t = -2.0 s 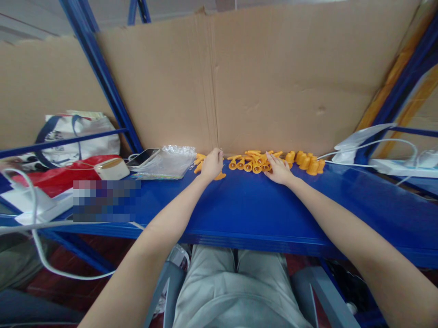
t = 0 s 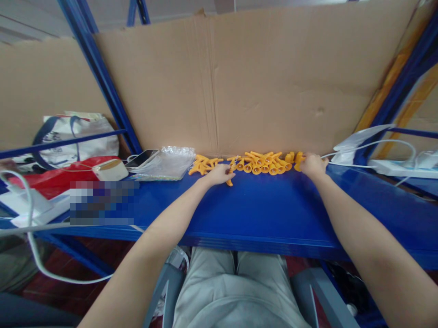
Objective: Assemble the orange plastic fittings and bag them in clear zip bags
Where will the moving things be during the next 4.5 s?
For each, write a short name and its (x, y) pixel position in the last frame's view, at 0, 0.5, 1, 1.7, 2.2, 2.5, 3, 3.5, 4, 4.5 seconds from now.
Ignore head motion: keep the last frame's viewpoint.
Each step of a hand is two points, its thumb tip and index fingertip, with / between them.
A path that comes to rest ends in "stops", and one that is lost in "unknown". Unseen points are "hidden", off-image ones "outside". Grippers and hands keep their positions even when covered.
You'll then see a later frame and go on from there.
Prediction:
orange plastic lever handle: (230, 177) (230, 175) (231, 175) (236, 175) (236, 174) (236, 173) (238, 167) stops
orange cylindrical fitting body: hidden (298, 159) (286, 162) (267, 168) (262, 165) (261, 165) (257, 166) stops
left hand: (234, 174)/(229, 176) (233, 177)/(229, 177) (234, 176)/(229, 177) (233, 178)/(233, 179) (233, 178)/(231, 180) (231, 177)/(231, 178) (235, 170)/(237, 169) stops

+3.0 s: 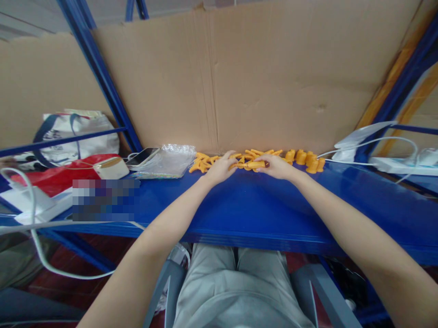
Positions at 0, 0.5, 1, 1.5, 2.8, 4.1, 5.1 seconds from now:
right hand: (256, 169)/(250, 164) (254, 168)/(250, 166) (257, 168)/(255, 158) (257, 157)/(259, 163) (257, 155)/(258, 164) (253, 156)/(256, 166) (255, 160)/(254, 166)

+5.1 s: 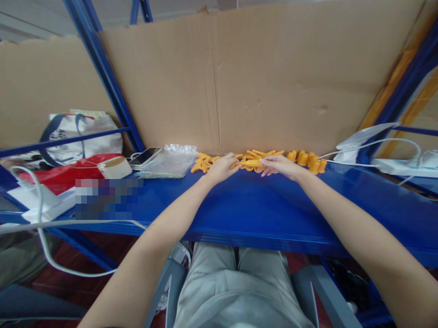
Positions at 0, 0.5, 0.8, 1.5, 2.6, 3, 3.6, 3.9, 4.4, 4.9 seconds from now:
orange plastic lever handle: (239, 163) (238, 164) (238, 164) (239, 164) (268, 147) (258, 144) (249, 151) stops
orange cylindrical fitting body: (254, 162) (253, 163) (253, 162) (253, 163) (278, 155) (267, 151) (256, 157) stops
orange plastic lever handle: hidden hidden hidden hidden hidden (222, 165) (225, 165) (226, 162) (228, 158) (229, 159)
orange cylindrical fitting body: hidden hidden hidden hidden hidden hidden hidden hidden (310, 168) (293, 161)
left hand: (240, 165)/(237, 166) (238, 165)/(236, 166) (239, 165)/(239, 164) (239, 165)/(239, 164) (211, 171)/(214, 168) (217, 166)/(218, 166) (219, 167)/(220, 167) (220, 165)/(221, 163) (222, 161)/(223, 160) (225, 162)/(227, 160)
right hand: (256, 160)/(256, 167) (255, 168)/(252, 158) (256, 167)/(254, 158) (255, 163)/(254, 165) (274, 158)/(268, 151) (266, 154)/(259, 147) (252, 162)/(247, 155) (280, 153)/(279, 145) (305, 164)/(310, 157) (290, 160)/(287, 155)

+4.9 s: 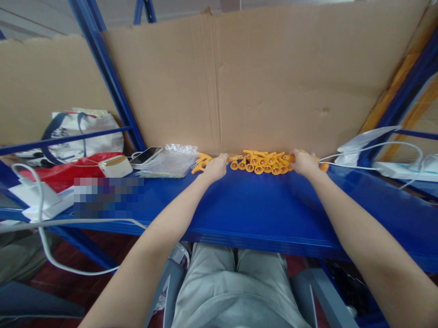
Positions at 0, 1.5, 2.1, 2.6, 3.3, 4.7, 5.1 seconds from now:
orange plastic lever handle: (229, 159) (239, 164) stops
orange cylindrical fitting body: (294, 162) (257, 165) (258, 165) (255, 162) stops
left hand: (226, 163)/(228, 161) (235, 166)/(240, 165) (236, 167)/(240, 166) (235, 166)/(239, 164) stops
right hand: (291, 162)/(288, 156) (256, 168)/(247, 163) (255, 169)/(247, 164) (257, 161)/(255, 160) (255, 163)/(256, 163) (256, 161)/(256, 163) (254, 164)/(255, 161)

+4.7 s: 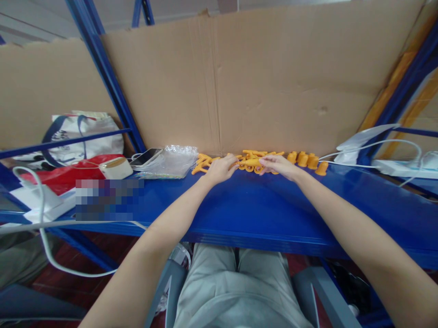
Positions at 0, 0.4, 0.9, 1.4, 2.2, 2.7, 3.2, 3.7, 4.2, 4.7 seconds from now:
orange cylindrical fitting body: (253, 162) (254, 161) (254, 162) (254, 162) (256, 165) (255, 163) (259, 164) (262, 165) (260, 159) (260, 162)
left hand: (236, 164)/(237, 164) (236, 165)/(236, 164) (237, 166)/(237, 165) (237, 166)/(236, 165) (244, 168)/(243, 167) stops
right hand: (255, 161)/(255, 163) (253, 164)/(255, 161) (254, 158)/(261, 168) (254, 165)/(257, 166) (257, 156)/(257, 164) (254, 158)/(257, 163) (252, 169)/(254, 169) (253, 166)/(259, 173) (253, 165)/(255, 159) (252, 166)/(255, 163)

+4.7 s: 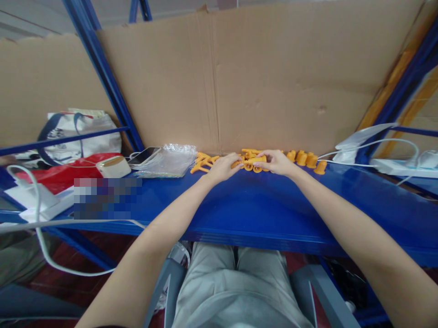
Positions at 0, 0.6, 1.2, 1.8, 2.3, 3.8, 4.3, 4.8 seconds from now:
orange plastic lever handle: (238, 163) (239, 157) (238, 160) (238, 160) (238, 159) (250, 141) (244, 151) (241, 152)
orange cylindrical fitting body: (259, 160) (255, 163) (255, 162) (253, 162) (253, 163) (260, 148) (249, 158) (247, 159)
left hand: (242, 163)/(241, 163) (244, 164)/(242, 162) (240, 164)/(238, 164) (240, 163)/(237, 163) (240, 164)/(238, 164) (213, 174)/(220, 165) (213, 174)/(220, 167) (209, 173)/(214, 169)
right hand: (251, 165)/(254, 162) (253, 161)/(254, 167) (256, 165)/(254, 163) (256, 162)/(254, 164) (255, 162)/(254, 164) (256, 148)/(255, 143) (243, 160)/(239, 154) (276, 145)/(273, 141)

